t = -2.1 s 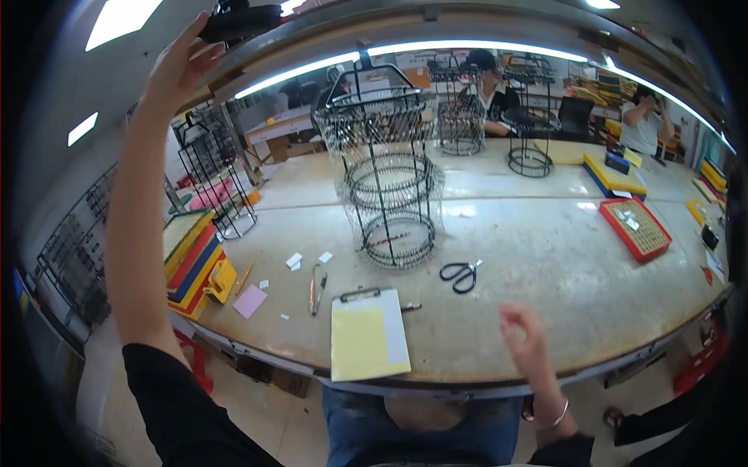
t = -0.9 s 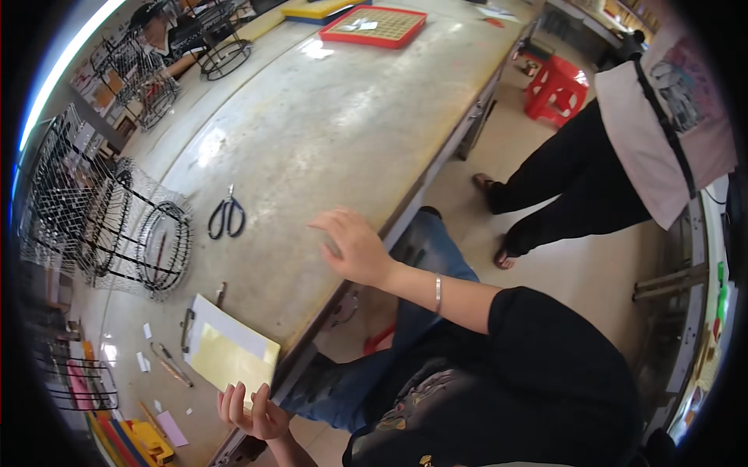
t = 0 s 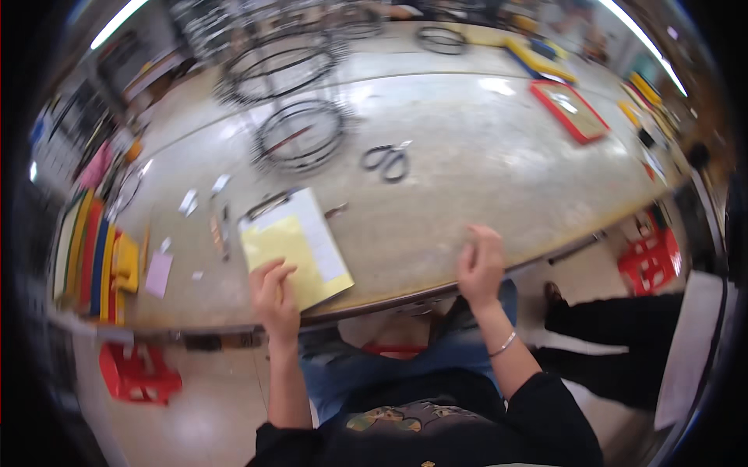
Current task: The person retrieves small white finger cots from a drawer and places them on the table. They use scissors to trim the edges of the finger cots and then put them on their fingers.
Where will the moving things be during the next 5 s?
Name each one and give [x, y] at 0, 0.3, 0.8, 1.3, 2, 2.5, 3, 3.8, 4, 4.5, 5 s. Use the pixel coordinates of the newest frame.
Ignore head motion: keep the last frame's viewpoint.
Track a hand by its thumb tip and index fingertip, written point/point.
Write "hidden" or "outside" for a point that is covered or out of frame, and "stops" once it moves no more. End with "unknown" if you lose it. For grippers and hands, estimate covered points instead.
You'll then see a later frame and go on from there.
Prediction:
clipboard with yellow paper: [294, 249] [294, 249] [291, 272] [294, 270] [186, 254] [192, 260] stops
red-brown pen: [335, 211] [335, 211] [335, 211] [343, 231] [374, 232] [366, 267] [307, 274] [239, 222] [241, 224] hidden hidden
left hand: [284, 277]/[290, 269] [282, 280]/[281, 268] [313, 325]/[308, 295] [310, 326]/[311, 296] [190, 299]/[191, 290] [243, 308]/[234, 286] [294, 278]/[293, 271] [251, 239]/[247, 222] [246, 240]/[244, 223] [232, 222]/[242, 222] [231, 230]/[238, 225]
right hand: [472, 247]/[473, 227] [471, 245]/[475, 221] [363, 233]/[349, 211] [349, 221]/[355, 216] [405, 248]/[413, 246] [395, 266]/[397, 261] [393, 262]/[394, 247] [400, 258]/[397, 252] [400, 257]/[397, 251] [403, 256]/[399, 251] [412, 258]/[407, 254]

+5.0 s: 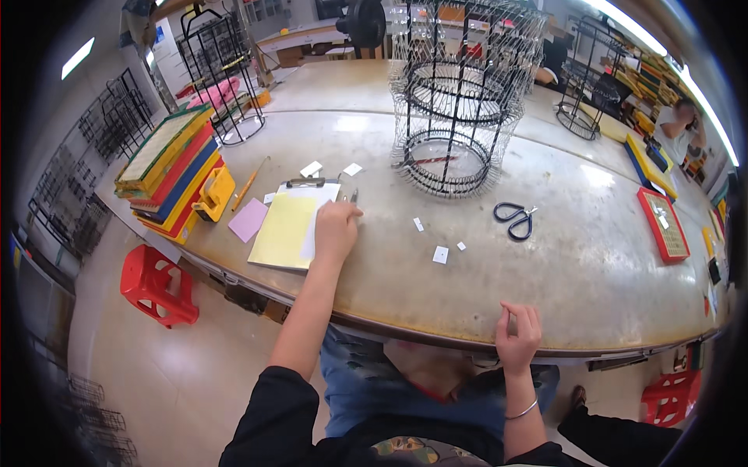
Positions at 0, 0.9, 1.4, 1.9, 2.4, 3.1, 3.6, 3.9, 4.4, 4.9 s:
wide wooden drawer: [476, 350] [474, 346] [469, 384] [461, 392] stops
left hand: [349, 215]/[357, 214] [452, 373]/[459, 351] [437, 387]/[447, 383] [418, 362]/[430, 338] [427, 371]/[458, 342] [409, 368]/[453, 356] [401, 358]/[420, 342] [399, 363]/[410, 342] [385, 361]/[392, 344] [371, 354]/[359, 331]
right hand: [508, 311]/[507, 306] [469, 371]/[479, 354] [451, 415]/[467, 393] outside outside outside [597, 365]/[595, 361] [553, 370]/[557, 357] [489, 364]/[488, 356] [567, 388]/[584, 365]

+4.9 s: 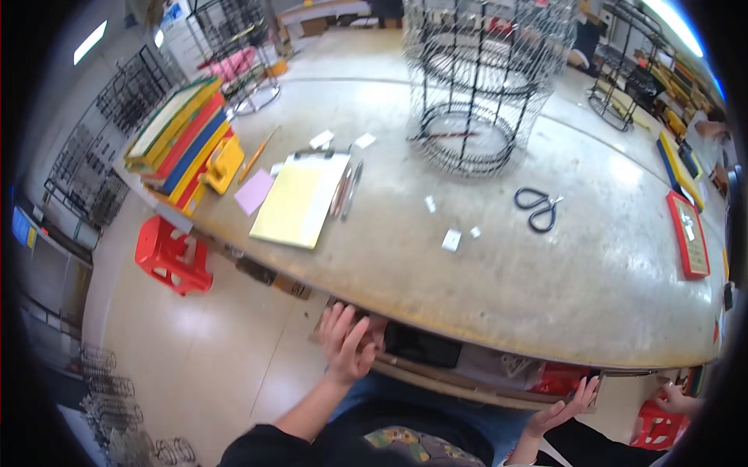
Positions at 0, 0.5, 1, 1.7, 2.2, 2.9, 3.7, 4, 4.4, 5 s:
wide wooden drawer: [456, 385] [461, 369] [460, 344] [488, 352] stops
left hand: [370, 341]/[359, 316] [377, 330]/[367, 305] [381, 305]/[383, 287] [352, 281]/[355, 270] [372, 296]/[378, 285] [380, 305]/[386, 289] [369, 304]/[378, 284] [369, 305]/[378, 285] [368, 304]/[379, 283] [362, 302]/[374, 281]
right hand: [568, 402]/[589, 380] [574, 379]/[586, 360] [576, 359]/[584, 345] [628, 396]/[633, 390] [614, 371]/[621, 365] [637, 387]/[640, 393] [549, 269]/[549, 265] [628, 329]/[633, 326] [620, 398]/[621, 396] [617, 384]/[619, 382]

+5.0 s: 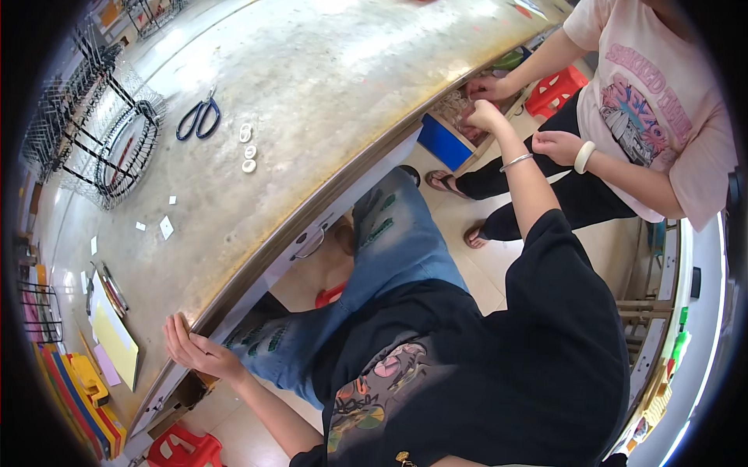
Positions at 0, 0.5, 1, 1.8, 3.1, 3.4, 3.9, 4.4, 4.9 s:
white finger cot: hidden [468, 82] [266, 133] stops
white finger cot: hidden hidden hidden hidden [197, 106] [177, 136] [180, 146] [179, 150] [174, 161]
left hand: [190, 337]/[177, 316] [193, 334]/[178, 315] [195, 332]/[180, 314] [189, 337]/[174, 316] [182, 206]/[171, 182] [171, 156]/[157, 138] [181, 155]/[170, 145] [177, 155]/[168, 156] [172, 166]/[164, 162]
right hand: [462, 121]/[464, 118] [465, 77]/[467, 73] [276, 131]/[268, 122] [459, 122]/[464, 118] [204, 97]/[203, 100] [185, 125]/[183, 126] [186, 138]/[184, 139] [189, 138]/[186, 147] [178, 152]/[178, 162]

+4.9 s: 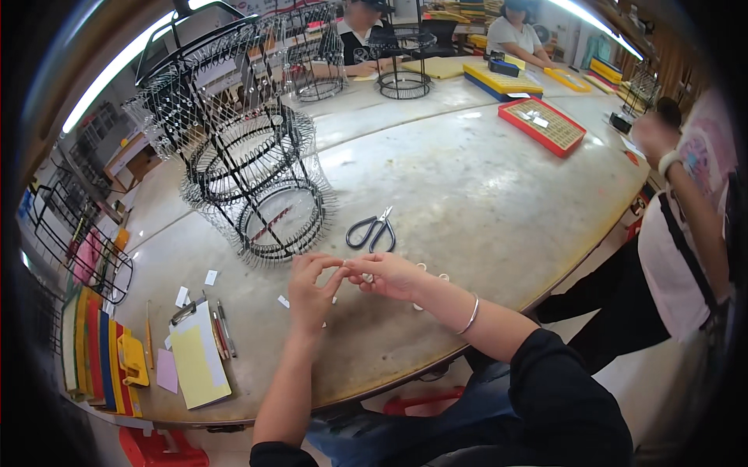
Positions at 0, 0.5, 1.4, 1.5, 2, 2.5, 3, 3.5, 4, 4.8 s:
white finger cot: [345, 266] [341, 263] [342, 265] [344, 265] [337, 268] [315, 260] [305, 263] [287, 251] [342, 254] [405, 204]
left hand: [343, 270]/[337, 264] [336, 265]/[337, 264] [338, 267]/[340, 268] [339, 268]/[338, 266] [333, 268]/[328, 267] [312, 265]/[308, 262] [302, 261]/[300, 261] [292, 257]/[293, 258] [315, 260]/[318, 261] [373, 237]/[365, 230]
right hand: [351, 260]/[345, 265] [347, 259]/[347, 259] [348, 263]/[346, 260] [347, 263]/[344, 259] [343, 265]/[351, 263] [345, 258]/[344, 255] [351, 254]/[352, 253] [359, 245]/[356, 243] [362, 241]/[360, 240] [401, 191]/[400, 192]

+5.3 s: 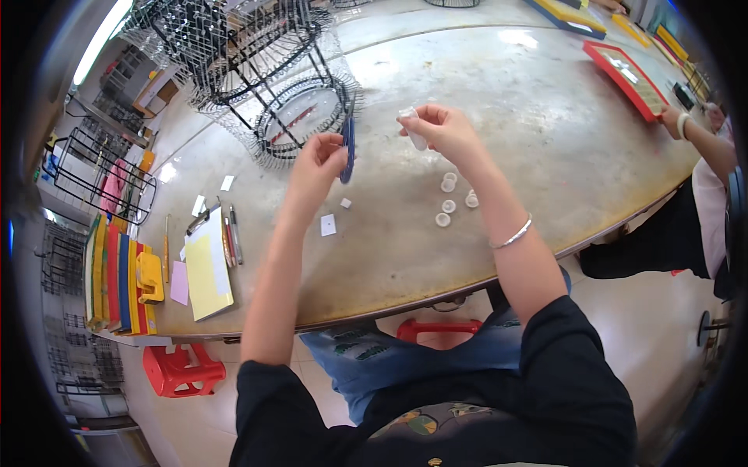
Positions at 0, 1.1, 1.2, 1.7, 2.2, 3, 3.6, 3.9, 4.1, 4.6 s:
blue-handled scissors: [348, 146] [345, 188] [345, 188] [350, 192] [339, 193] [336, 193] [349, 189] stops
white finger cot: [413, 127] [373, 159] [374, 159] [374, 157] [364, 152] [362, 151] [370, 152] [375, 152] [375, 158] [376, 152]
left hand: [352, 157]/[346, 149] [343, 201]/[342, 178] [345, 202]/[343, 178] [344, 201]/[351, 185] [345, 198]/[351, 177] [343, 199]/[350, 174] [346, 198]/[347, 180] [343, 199]/[348, 186] [347, 205]/[346, 188] [347, 205]/[344, 181]
right hand: [401, 118]/[402, 122] [374, 164]/[380, 164] [374, 165]/[383, 166] [374, 164]/[380, 165] [366, 162]/[370, 160] [365, 158]/[371, 157] [374, 159]/[380, 155] [374, 160]/[382, 160] [376, 165]/[385, 165] [376, 156]/[380, 154]

